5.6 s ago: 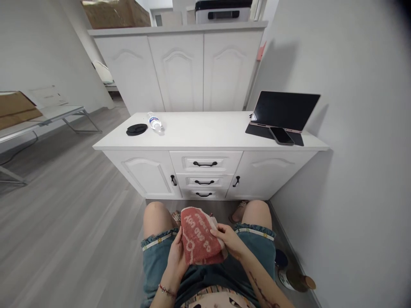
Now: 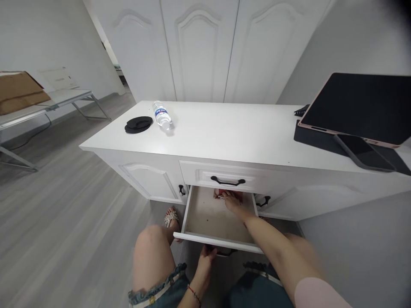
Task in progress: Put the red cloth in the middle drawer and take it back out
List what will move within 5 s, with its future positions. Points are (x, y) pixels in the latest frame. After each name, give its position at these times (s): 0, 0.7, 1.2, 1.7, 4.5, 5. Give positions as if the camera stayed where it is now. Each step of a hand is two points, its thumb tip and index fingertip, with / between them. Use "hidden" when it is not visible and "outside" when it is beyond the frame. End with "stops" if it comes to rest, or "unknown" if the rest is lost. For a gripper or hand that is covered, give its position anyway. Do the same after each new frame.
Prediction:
red cloth with white lettering: (228, 196) (235, 208) hidden hidden (230, 224) (244, 226)
white drawer with black handle: (220, 246) (220, 246) (220, 247) (219, 246) hidden (223, 224)
right hand: (228, 201)/(222, 194) (231, 220)/(226, 214) unknown

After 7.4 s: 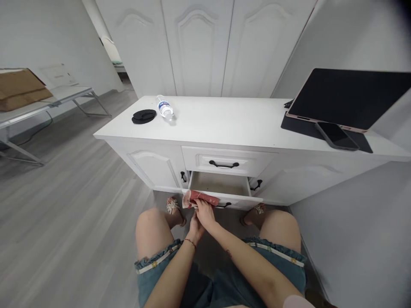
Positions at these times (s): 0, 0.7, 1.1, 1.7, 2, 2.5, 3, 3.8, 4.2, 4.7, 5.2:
red cloth with white lettering: (200, 199) (201, 205) (217, 210) (238, 208) (243, 208) (251, 207) (248, 208) (233, 212) (232, 227) (227, 231) (227, 230)
white drawer with black handle: (220, 202) (220, 202) (220, 202) (219, 200) (219, 200) (219, 201) (219, 200) (219, 198) (219, 192) (218, 183) (219, 181)
left hand: (199, 208)/(203, 206) (196, 212)/(195, 210) (204, 210)/(202, 207) (217, 203)/(214, 202) (217, 202)/(213, 202) (217, 201)/(213, 203) (216, 202)/(214, 203) (217, 200)/(214, 202) (216, 194)/(214, 196) (217, 184)/(215, 187) (217, 181)/(215, 183)
right hand: (198, 207)/(194, 200) (201, 211)/(195, 204) (215, 214)/(209, 208) (234, 216)/(228, 213) (242, 216)/(235, 211) (250, 215)/(245, 205) (242, 211)/(242, 206) (233, 210)/(235, 207) (236, 226)/(235, 222) (230, 229)/(230, 227) (229, 228)/(229, 226)

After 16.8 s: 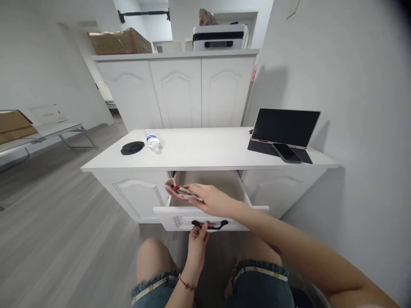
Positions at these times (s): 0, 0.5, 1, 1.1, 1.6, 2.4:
red cloth with white lettering: (182, 192) (179, 203) (200, 199) (206, 198) (231, 196) (237, 211)
white drawer with black handle: (210, 220) (209, 212) (208, 204) stops
right hand: (190, 201)/(183, 194) (184, 215)/(178, 215) (205, 212)/(198, 211) (210, 212)/(203, 210) (234, 212)/(226, 211) (225, 217)/(226, 210)

